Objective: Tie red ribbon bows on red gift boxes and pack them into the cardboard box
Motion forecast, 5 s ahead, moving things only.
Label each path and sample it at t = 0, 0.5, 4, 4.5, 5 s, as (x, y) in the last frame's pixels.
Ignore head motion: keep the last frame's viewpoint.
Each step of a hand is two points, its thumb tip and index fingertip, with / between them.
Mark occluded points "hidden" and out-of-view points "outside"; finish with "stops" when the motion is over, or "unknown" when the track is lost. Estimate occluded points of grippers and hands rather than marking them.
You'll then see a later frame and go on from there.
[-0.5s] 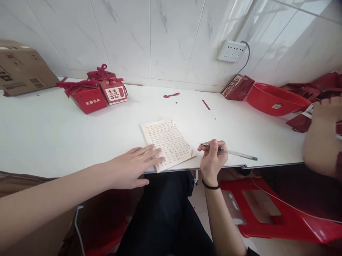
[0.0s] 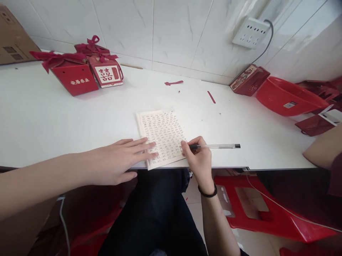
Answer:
clear pen with black cap: (214, 146) (211, 149) hidden hidden (181, 100)
left hand: (135, 171)/(157, 157) (140, 170)/(158, 158) (132, 155)/(150, 129) (73, 74)/(39, 54) (76, 80)/(38, 43)
right hand: (183, 142)/(189, 148) (185, 146)/(194, 157) unknown

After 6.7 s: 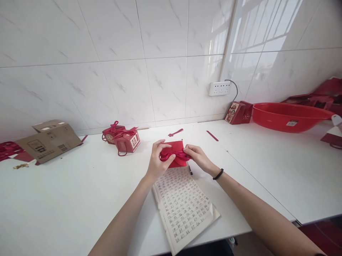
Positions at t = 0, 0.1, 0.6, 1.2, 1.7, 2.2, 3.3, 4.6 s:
left hand: (173, 155)/(171, 148) (173, 155)/(173, 151) (172, 152)/(172, 153) (173, 153)/(173, 154) (174, 154)/(175, 155) (173, 156)/(176, 155) (172, 153)/(177, 151) (166, 149)/(170, 149)
right hand: (183, 149)/(189, 156) (183, 148)/(189, 156) (183, 153)/(187, 159) (187, 164)/(192, 164) (190, 165)/(195, 165) (188, 164)/(193, 166) (173, 176)/(181, 185) (175, 163)/(177, 165)

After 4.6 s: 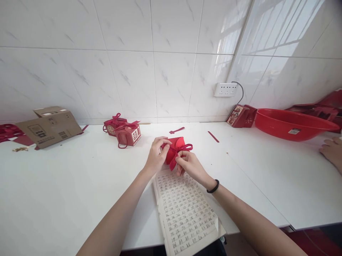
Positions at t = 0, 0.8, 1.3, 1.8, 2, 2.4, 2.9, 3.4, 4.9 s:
left hand: (167, 145)/(171, 145) (171, 145)/(172, 146) (173, 150)/(174, 151) (174, 149)/(174, 149) (175, 150)/(175, 150) (175, 151)/(175, 150) (175, 151)/(175, 151) (176, 152)/(176, 152) (178, 153)/(177, 153)
right hand: (175, 159)/(177, 161) (171, 157)/(174, 163) (169, 162)/(172, 168) (168, 168)/(173, 177) (190, 142)/(192, 150) (185, 145)/(186, 151) (185, 145)/(185, 150) (186, 144)/(188, 152) (185, 149)/(185, 151)

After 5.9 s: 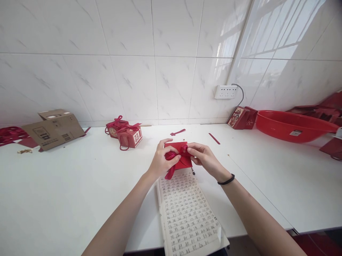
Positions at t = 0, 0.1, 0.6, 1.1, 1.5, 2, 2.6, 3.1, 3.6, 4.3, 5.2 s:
right hand: (187, 149)/(185, 151) (186, 150)/(184, 151) (186, 148)/(189, 153) (189, 147)/(192, 146) (186, 148)/(190, 149) (189, 152)/(190, 149) (185, 151)/(190, 156) (188, 149)/(192, 162) (189, 144)/(191, 152) (187, 165)/(198, 166) (196, 173)/(206, 169)

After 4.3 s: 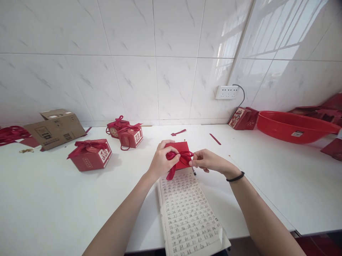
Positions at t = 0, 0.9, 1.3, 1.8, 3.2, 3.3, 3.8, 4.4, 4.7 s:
left hand: (178, 154)/(178, 156) (178, 155)/(179, 156) (179, 155)/(179, 155) (170, 149)/(170, 146) (170, 145)/(170, 147) (169, 145)/(170, 147) (172, 147)/(171, 149) (173, 147)/(172, 147) (172, 144)/(170, 145)
right hand: (188, 165)/(199, 166) (197, 172)/(207, 169) (192, 165)/(191, 144) (183, 166)/(184, 138) (182, 162)/(185, 137) stops

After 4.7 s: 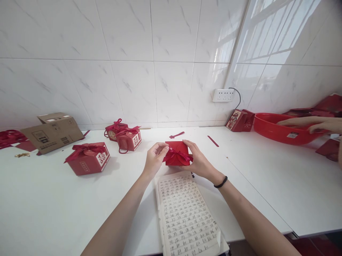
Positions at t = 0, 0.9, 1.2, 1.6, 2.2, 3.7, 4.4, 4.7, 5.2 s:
left hand: (170, 147)/(168, 147) (168, 146)/(168, 148) (169, 147)/(167, 155) (169, 150)/(166, 158) (166, 144)/(167, 157) (176, 158)/(176, 157) stops
right hand: (180, 166)/(182, 141) (180, 168)/(180, 142) (180, 168)/(180, 142) (180, 170)/(179, 144) (180, 172)/(178, 144) (180, 175)/(178, 144) (185, 151)/(188, 157) (186, 149)/(187, 156) (186, 155)/(189, 161)

